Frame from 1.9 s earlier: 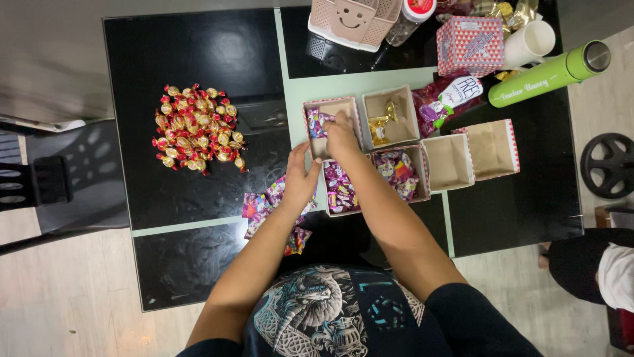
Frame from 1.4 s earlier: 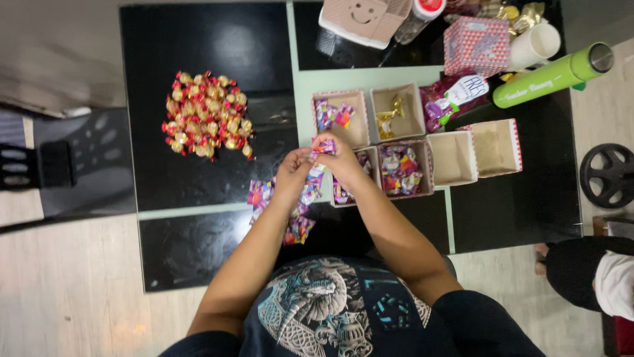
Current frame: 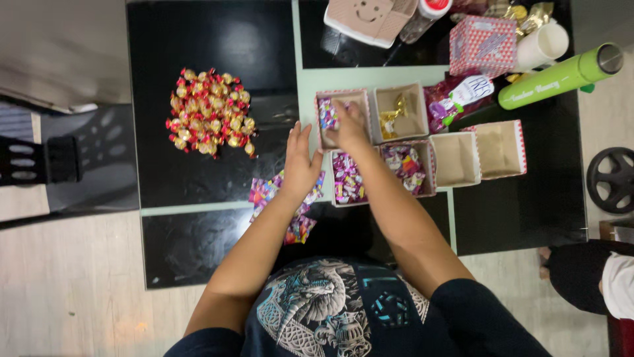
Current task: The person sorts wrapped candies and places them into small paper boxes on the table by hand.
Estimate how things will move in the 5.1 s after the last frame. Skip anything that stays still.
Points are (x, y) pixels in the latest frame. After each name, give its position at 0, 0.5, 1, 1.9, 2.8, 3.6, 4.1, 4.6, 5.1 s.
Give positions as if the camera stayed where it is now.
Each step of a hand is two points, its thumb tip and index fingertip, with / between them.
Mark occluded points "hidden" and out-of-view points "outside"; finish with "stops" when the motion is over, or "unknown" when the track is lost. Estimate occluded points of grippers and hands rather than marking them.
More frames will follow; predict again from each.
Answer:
bunch of purple candy packets: (329, 115) (328, 107) (329, 115) (260, 222) (276, 222) stops
paper box of dark purple candies: (352, 178) (352, 178) (352, 178) (352, 178) (352, 178) (352, 178) (336, 191) (326, 186) (316, 183)
left hand: (318, 152)/(308, 126) (329, 146)/(321, 122) (330, 147)/(320, 121) (275, 208)/(272, 207) (283, 217)/(266, 195) (328, 183)/(319, 161) (316, 170)/(299, 146) (303, 184)/(291, 154) (294, 181)/(282, 153)
right hand: (327, 134)/(333, 101) (326, 130)/(326, 104) (326, 124)/(328, 117) (285, 210)/(287, 196) (311, 216)/(304, 199) (354, 206)/(358, 188) (337, 234)/(331, 215) (325, 228)/(319, 222) (315, 226)/(309, 221)

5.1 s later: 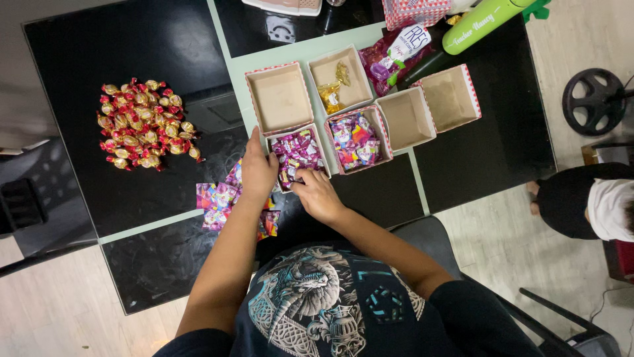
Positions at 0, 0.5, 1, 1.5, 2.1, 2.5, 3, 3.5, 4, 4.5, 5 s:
handful of dark purple candies: hidden hidden hidden (294, 146) (293, 153) (295, 149) (320, 146) (405, 119) (395, 123) stops
left hand: (272, 155)/(253, 128) (267, 162)/(256, 141) (268, 172)/(257, 150) (271, 168)/(261, 148) (277, 167)/(266, 146) (286, 166)/(279, 144) (310, 164)/(303, 139) (332, 161)/(332, 145) (330, 174)/(321, 140) (306, 167)/(297, 138) (274, 162)/(271, 145)
right hand: (300, 193)/(294, 189) (298, 182)/(297, 161) (277, 176)/(272, 146) (296, 162)/(282, 150) (294, 160)/(288, 149) (298, 157)/(294, 148) (316, 152)/(313, 144) (412, 120)/(416, 111) (413, 123)/(412, 115) (334, 159)/(331, 138) (285, 167)/(269, 142)

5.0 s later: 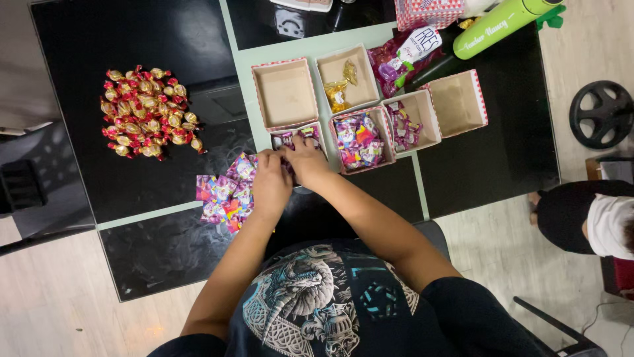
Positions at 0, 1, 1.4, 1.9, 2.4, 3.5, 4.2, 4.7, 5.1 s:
handful of dark purple candies: (293, 149) (299, 146) (296, 148) (301, 143) (390, 118) (397, 121) stops
handful of dark purple candies: hidden hidden hidden hidden hidden hidden (277, 143) (286, 141) (333, 137)
left hand: (284, 170)/(282, 153) (297, 160)/(295, 145) (292, 159)/(291, 144) (305, 153)/(299, 143) (396, 131)/(397, 123) (370, 108)/(368, 100) (270, 167)/(264, 152) (279, 157)/(274, 140) (321, 146)/(318, 135)
right hand: (294, 175)/(280, 148) (298, 150)/(301, 145) (296, 145)/(295, 137) (304, 140)/(307, 130) (401, 116)/(407, 108) (422, 119)/(428, 112) (277, 167)/(266, 144) (290, 145)/(292, 134) (331, 135)/(331, 131)

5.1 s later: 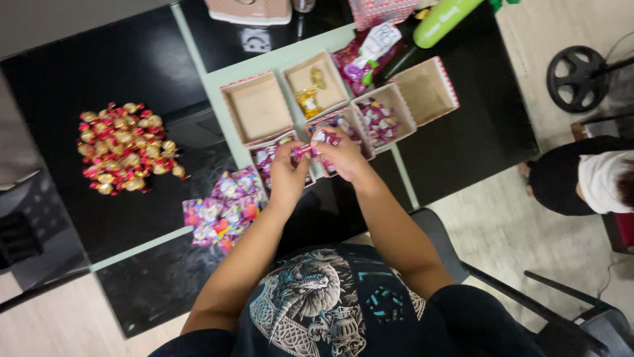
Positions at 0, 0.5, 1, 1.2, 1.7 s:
handful of dark purple candies: (317, 145) (383, 118) (376, 124) (376, 123) (370, 128)
purple and white candy packet: hidden (397, 115) (393, 121) (394, 119) (414, 108)
left hand: (307, 155)/(302, 145) (363, 129)/(360, 123) (359, 131)/(355, 121) (362, 133)/(359, 123) (390, 159)/(384, 156)
right hand: (314, 143)/(314, 139) (386, 119)/(386, 114) (385, 123)/(383, 111) (385, 123)/(383, 116) (414, 115)/(416, 104)

